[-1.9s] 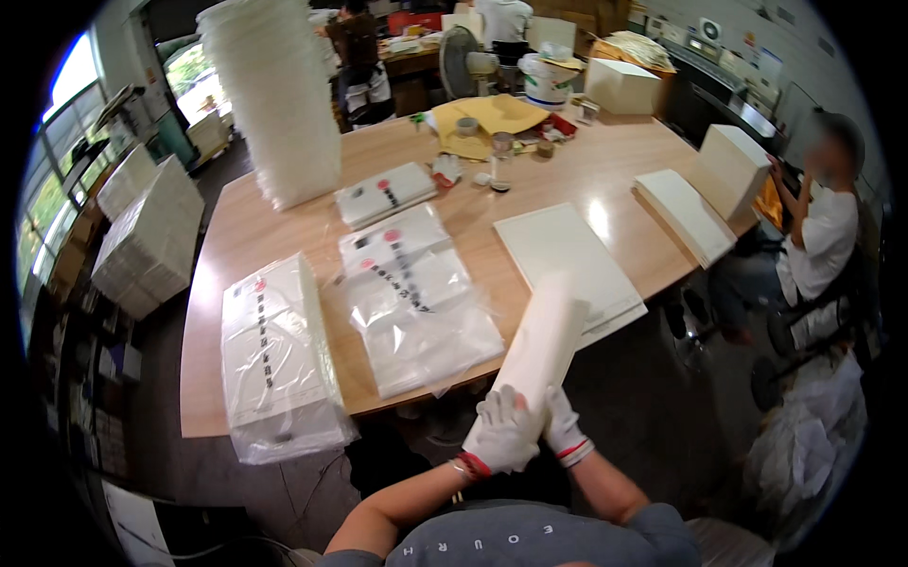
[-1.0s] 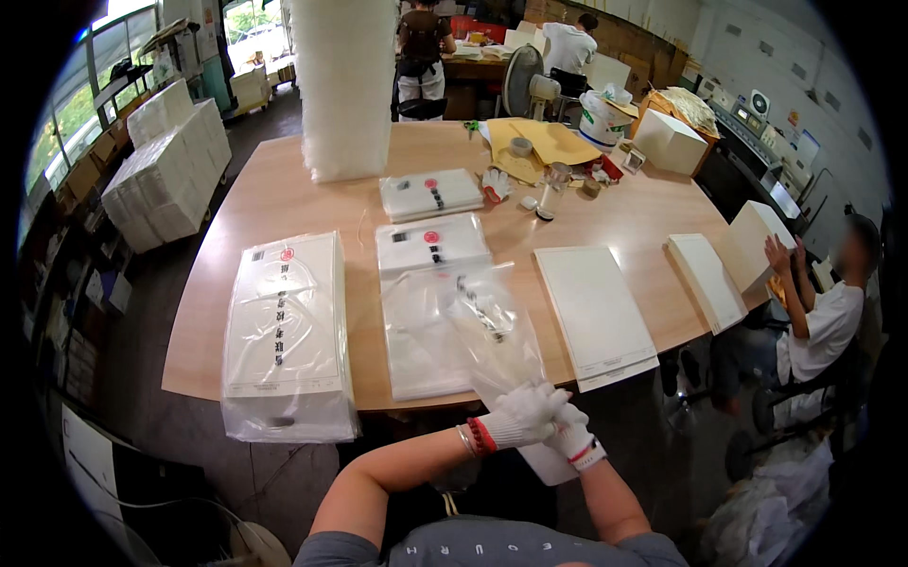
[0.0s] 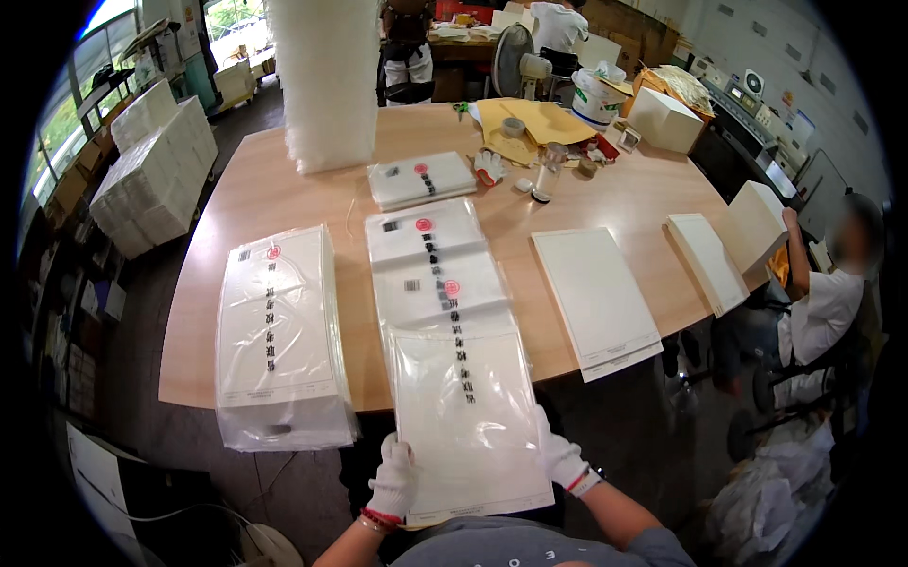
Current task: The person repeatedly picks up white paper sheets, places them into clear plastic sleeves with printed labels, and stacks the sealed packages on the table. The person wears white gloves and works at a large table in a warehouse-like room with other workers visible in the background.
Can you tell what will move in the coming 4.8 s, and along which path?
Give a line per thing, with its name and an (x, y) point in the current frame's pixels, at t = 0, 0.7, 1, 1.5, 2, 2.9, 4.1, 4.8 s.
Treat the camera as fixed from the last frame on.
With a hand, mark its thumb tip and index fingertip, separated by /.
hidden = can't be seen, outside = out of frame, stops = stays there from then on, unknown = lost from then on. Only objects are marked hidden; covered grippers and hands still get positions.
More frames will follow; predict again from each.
white paper sheet: (465, 422) (455, 441) (384, 369) (273, 315) stops
clear printed plastic sleeve: (461, 380) (455, 447) (387, 388) (275, 328) stops
white paper sheet: (594, 295) (594, 295) (594, 295) (594, 295) (594, 295) (594, 295) (565, 357) (556, 370)
clear printed plastic sleeve: (433, 269) (433, 269) (433, 269) (433, 269) (433, 269) (445, 287) (447, 315) (447, 315)
left hand: (407, 461)/(408, 450) (428, 520)/(433, 522) (337, 524)/(348, 523) (233, 439)/(236, 437) (451, 361)/(447, 354) (448, 292)/(451, 285) (537, 389)/(543, 384) (477, 348)/(464, 314)
right hand: (528, 446)/(543, 408) (586, 476)/(575, 463) (473, 441)/(457, 423) (347, 418)/(345, 412) (493, 426)/(484, 426) (447, 330)/(455, 310) (554, 431)/(554, 424) (560, 399)/(563, 384)

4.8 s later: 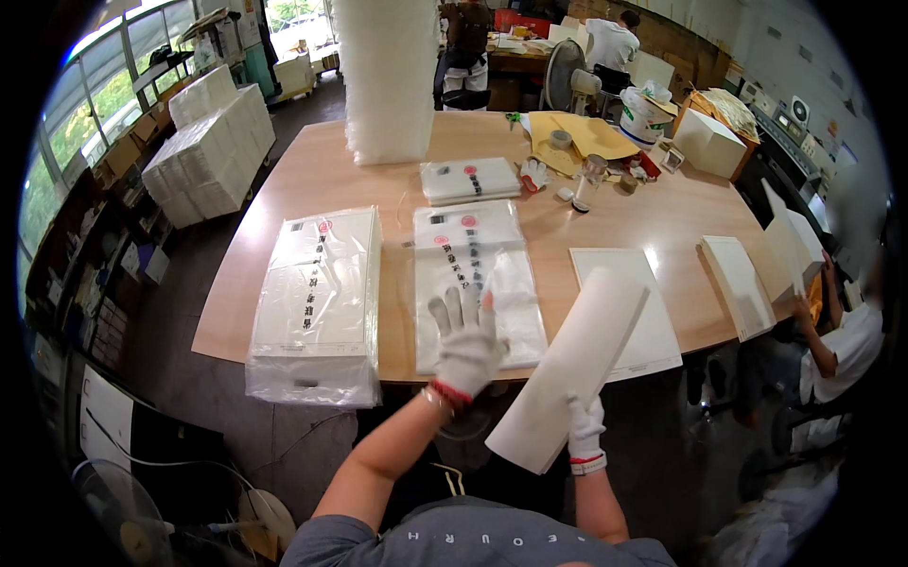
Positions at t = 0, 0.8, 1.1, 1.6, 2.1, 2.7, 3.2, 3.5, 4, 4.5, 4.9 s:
white paper sheet: (572, 369) (530, 354) (489, 377) (481, 407) (479, 412) (470, 379) (316, 283) stops
clear printed plastic sleeve: (472, 295) (490, 293) (473, 291) (478, 309) (478, 405) (468, 392) (316, 296) stops
left hand: (496, 332)/(487, 297) (554, 357)/(560, 333) (496, 358)/(505, 348) (422, 382)/(414, 353) (417, 514)/(427, 500) (422, 468)/(422, 472) (252, 363)/(256, 361) (351, 432)/(354, 428) (486, 337)/(480, 328) (472, 306)/(468, 309) (488, 265)/(489, 262)
right hand: (570, 393)/(575, 379) (527, 371)/(539, 345) (530, 330)/(549, 309) (542, 384)/(557, 349) (525, 511)/(526, 491) (519, 448)/(506, 443) (360, 377)/(356, 372) (446, 423)/(441, 419) (495, 429)/(488, 426) (485, 312)/(480, 318) (468, 315)/(475, 301)

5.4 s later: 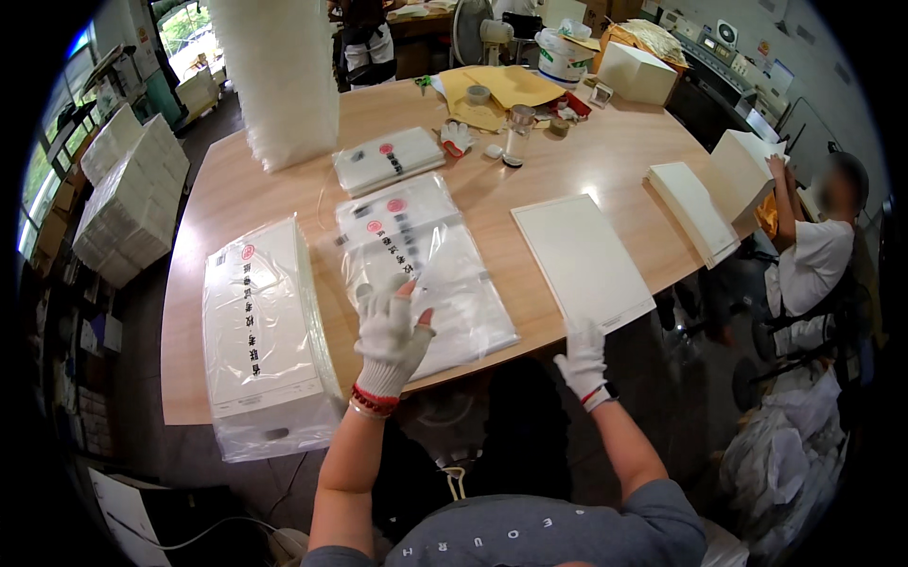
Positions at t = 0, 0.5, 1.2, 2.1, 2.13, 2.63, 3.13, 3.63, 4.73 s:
white paper sheet: (582, 262) (562, 321) (556, 335) (458, 351) (456, 356) (465, 395) (462, 400) (449, 401) (257, 316)
clear printed plastic sleeve: (414, 283) (423, 288) (423, 288) (422, 265) (425, 268) (431, 285) (460, 399) (450, 417) (258, 329)
left hand: (424, 312)/(413, 285) (536, 358)/(543, 359) (471, 324)/(455, 286) (455, 324)/(459, 299) (449, 322)/(454, 299) (395, 357)/(379, 336) (432, 508)/(432, 493) (436, 502)/(441, 502) (424, 394)/(423, 390)
right hand: (558, 355)/(568, 324) (552, 402)/(556, 386) (561, 368)/(562, 354) (493, 305)/(514, 277) (492, 299)/(510, 273) (507, 323)/(510, 292) (531, 482)/(529, 454) (566, 440)/(557, 429) (495, 379)/(488, 377)

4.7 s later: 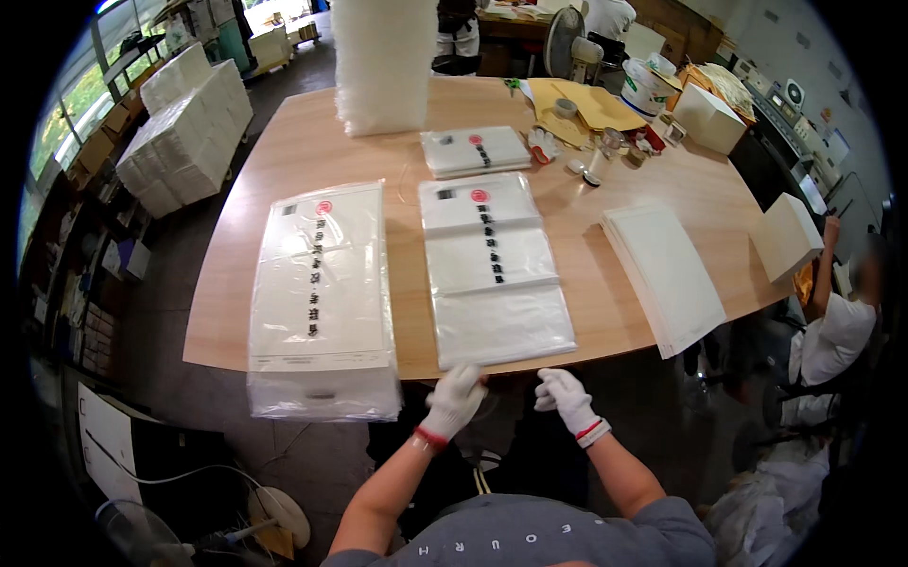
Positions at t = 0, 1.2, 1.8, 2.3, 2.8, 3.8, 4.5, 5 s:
white paper sheet: (664, 275) (664, 275) (668, 270) (629, 364) (631, 340) (513, 360) (505, 394) (513, 405)
clear printed plastic sleeve: (495, 266) (506, 269) (494, 275) (494, 275) (494, 275) (509, 281) (505, 330) (513, 405)
left hand: (476, 382)/(476, 378) (524, 288)/(519, 259) (536, 372)/(546, 349) (591, 399)/(595, 381) (575, 411)/(577, 371) (526, 364)/(537, 348) (449, 407)/(438, 388) (453, 506)/(460, 496)
right hand: (545, 381)/(537, 377) (497, 336)/(491, 320) (678, 340)/(680, 333) (656, 400)/(650, 397) (612, 393)/(616, 377) (563, 332)/(582, 314) (562, 396)/(583, 365) (565, 489)/(566, 468)

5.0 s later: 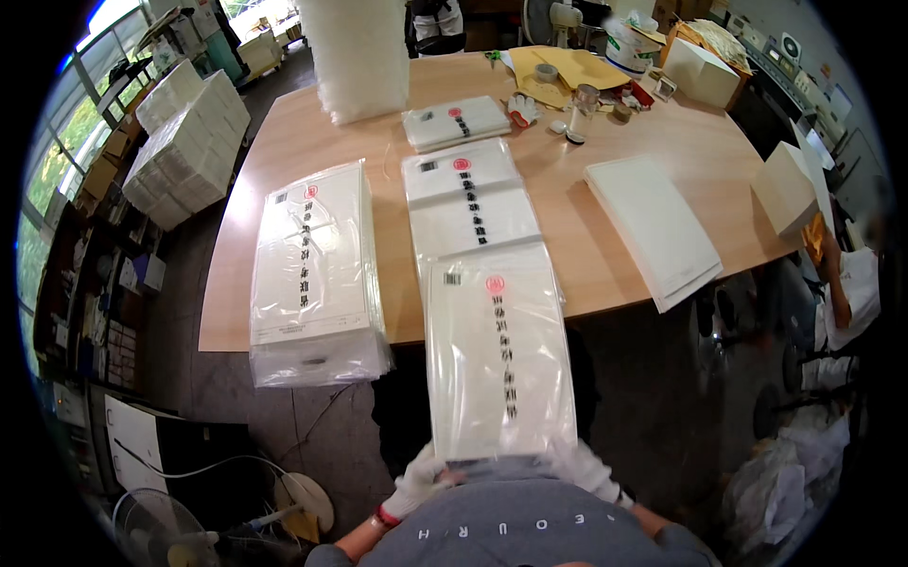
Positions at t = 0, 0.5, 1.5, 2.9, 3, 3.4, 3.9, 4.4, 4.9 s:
white paper sheet: (499, 361) (496, 333) (308, 253) stops
clear printed plastic sleeve: (499, 361) (499, 342) (308, 266) stops
white paper sheet: (654, 227) (654, 227) (654, 227) (654, 227) (654, 227) (655, 220) (624, 309) (624, 303) (538, 323)
clear printed plastic sleeve: (472, 210) (472, 210) (472, 210) (466, 255) (480, 261) (481, 249) (481, 249) (481, 249) (507, 260)
left hand: (444, 466)/(450, 455) (468, 425)/(464, 430) (483, 323)/(484, 314) (488, 280)/(481, 239) (482, 283)/(474, 240) (533, 346)/(538, 324) (584, 348)/(583, 332) (549, 317)/(536, 269) (562, 341)/(563, 318)
right hand: (561, 450)/(561, 428) (554, 392)/(541, 386) (509, 379)/(502, 376) (537, 332)/(533, 323) (606, 312)/(610, 296) (668, 284)/(675, 263) (649, 344)/(644, 341) (613, 349)/(617, 331) (557, 341)/(564, 324)

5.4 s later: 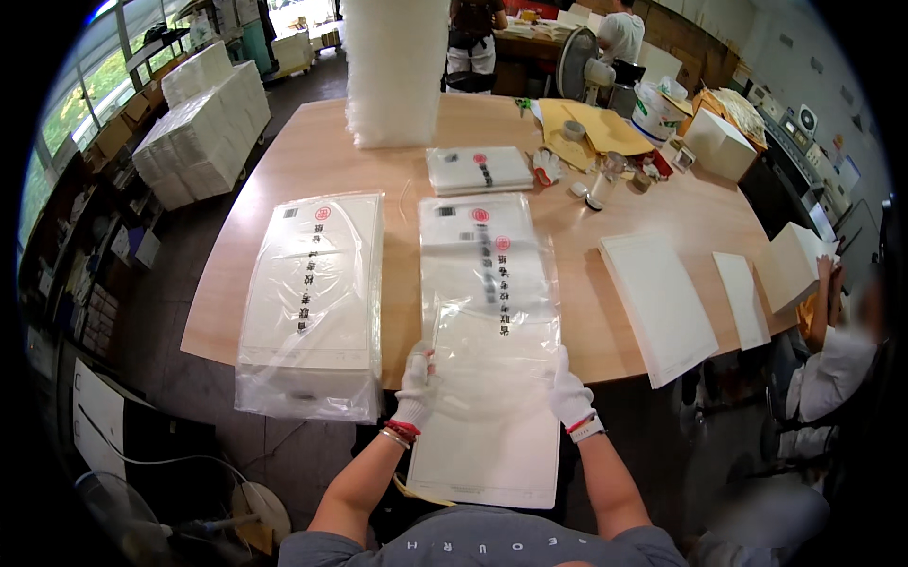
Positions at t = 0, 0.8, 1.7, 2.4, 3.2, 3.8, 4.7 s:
white paper sheet: (487, 414) (481, 405) (310, 283) stops
clear printed plastic sleeve: (494, 315) (480, 416) (310, 297) stops
white paper sheet: (660, 303) (660, 303) (660, 303) (660, 303) (660, 303) (665, 303) (613, 395)
clear printed plastic sleeve: hidden (486, 287) (486, 287) (486, 285) (513, 276) (508, 302) (508, 302)
left hand: (430, 362)/(435, 350) (401, 507)/(407, 504) (250, 391)/(253, 387) (497, 334)/(496, 330) (516, 280)/(517, 274) (471, 357)/(473, 315) (569, 442)/(570, 402)
right hand: (549, 381)/(567, 347) (561, 508)/(555, 487) (377, 392)/(372, 390) (515, 434)/(505, 429) (501, 324)/(508, 308) (653, 382)/(670, 357) (631, 421)/(611, 412)

